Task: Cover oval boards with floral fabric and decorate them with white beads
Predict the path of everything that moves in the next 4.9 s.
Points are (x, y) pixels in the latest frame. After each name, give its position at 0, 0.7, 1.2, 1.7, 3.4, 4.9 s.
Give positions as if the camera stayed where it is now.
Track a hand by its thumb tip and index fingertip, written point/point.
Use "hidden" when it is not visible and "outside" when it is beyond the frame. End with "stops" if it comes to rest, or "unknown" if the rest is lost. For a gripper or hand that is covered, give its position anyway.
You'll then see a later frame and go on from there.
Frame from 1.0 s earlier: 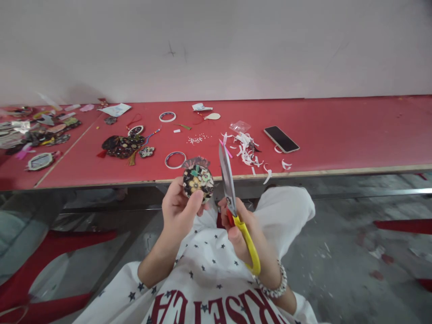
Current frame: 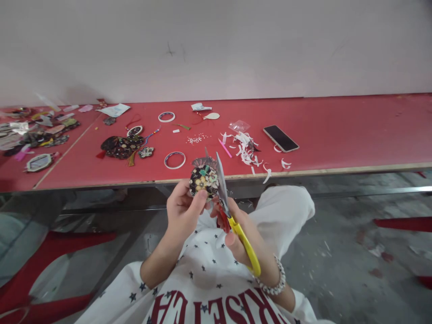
oval board covered in floral fabric: (204, 180) (205, 183) (204, 183) (199, 183) (195, 174) (201, 182)
scissors with yellow and red handles: (227, 212) (229, 212) (231, 212) (243, 206) hidden (231, 211)
left hand: (204, 189)/(202, 191) (205, 190)/(203, 192) (204, 190)/(202, 193) (195, 183)/(199, 187) (201, 179)/(196, 182) (205, 183)/(204, 187)
right hand: (228, 239)/(212, 204) (227, 227)/(214, 207) (225, 227)/(220, 213) (247, 238)/(227, 200) unknown

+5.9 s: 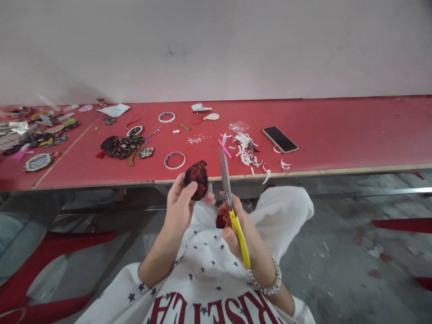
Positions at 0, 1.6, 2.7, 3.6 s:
oval board covered in floral fabric: (196, 180) (205, 180) (205, 154) (209, 156)
scissors with yellow and red handles: hidden (241, 202) (227, 175) (228, 172)
left hand: (200, 181)/(197, 183) (201, 187)/(204, 169) (207, 154)/(197, 161) (211, 155)/(202, 160)

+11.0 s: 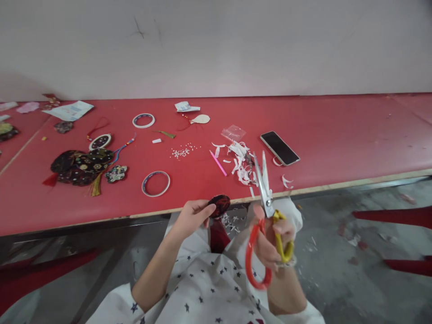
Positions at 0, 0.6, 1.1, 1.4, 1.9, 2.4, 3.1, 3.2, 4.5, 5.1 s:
oval board covered in floral fabric: (218, 205) (194, 208) (188, 202) (186, 201) (180, 198) stops
scissors with yellow and red handles: (267, 209) (290, 153) (284, 151) stops
pile of white paper strips: (242, 167) (242, 167) (242, 167) (242, 167) (245, 174) (237, 182) (230, 222) stops
left hand: (216, 204)/(215, 217) (198, 206)/(198, 202) (187, 184)/(197, 191) (187, 185)/(195, 192) (182, 184)/(190, 188) stops
right hand: (259, 223)/(238, 222) (289, 156)/(294, 152) (283, 146)/(286, 137) (244, 151)/(245, 140) (254, 163)/(252, 153) (235, 177)/(238, 165) (228, 169)/(221, 158) (231, 172)/(223, 163) (249, 177)/(248, 179) (250, 153)/(247, 153)

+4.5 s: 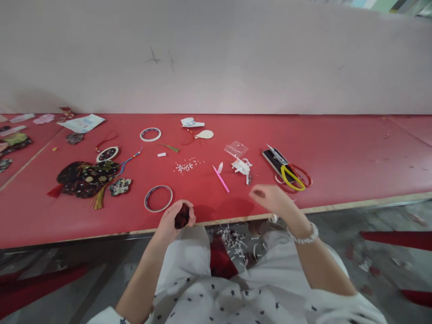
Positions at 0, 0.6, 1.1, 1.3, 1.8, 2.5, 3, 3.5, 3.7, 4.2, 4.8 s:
oval board covered in floral fabric: (182, 216) (182, 216) (182, 216) (181, 217) (182, 218) (182, 216) (182, 214) (185, 221) (190, 209) (190, 203) (189, 180)
small white packet: (241, 167) (247, 172) (256, 168) (251, 168) (242, 171) (255, 208) (248, 195) (253, 194) stops
left hand: (183, 202)/(191, 207) (183, 203)/(191, 207) (183, 203)/(191, 207) (183, 203)/(191, 207) (184, 203)/(192, 207) (182, 203)/(191, 206) (177, 202)/(190, 201) (175, 201)/(198, 197) (171, 198)/(190, 194) (182, 198)/(183, 204) (185, 183)/(181, 173)
right hand: (252, 195)/(251, 197) (252, 171)/(249, 170) (262, 167)/(257, 164) (257, 167)/(253, 166) (250, 170)/(246, 168) (260, 202)/(254, 196) (245, 198)/(241, 191) (178, 233)/(182, 200) (194, 211)/(187, 198) (194, 195)/(190, 198) (215, 173)/(221, 169)

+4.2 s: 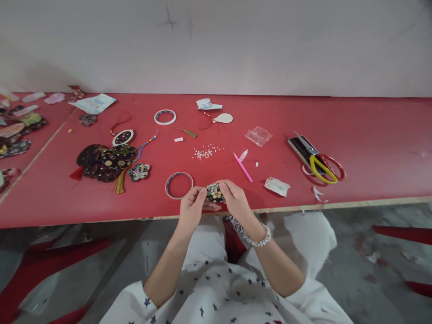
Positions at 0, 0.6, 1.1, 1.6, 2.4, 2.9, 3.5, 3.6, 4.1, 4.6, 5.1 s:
oval board covered in floral fabric: (215, 193) (210, 167) (211, 170) stops
small clear glue tube: (243, 157) (243, 155) (226, 150) (224, 161) (224, 163) (224, 164) (229, 156) (229, 155) (226, 160) (224, 160) (227, 153)
left hand: (208, 187)/(206, 193) (207, 171)/(201, 160) (225, 201)/(222, 178) (225, 208)/(224, 180) stops
right hand: (220, 184)/(213, 187) (237, 161)/(244, 156) (231, 154)/(226, 150) (224, 162)/(224, 163) (223, 164)/(224, 165) (224, 164)/(223, 168) (228, 160)/(227, 159) (228, 159)/(227, 158) (224, 161)/(225, 164) (224, 160)/(224, 164) (228, 156)/(226, 155)

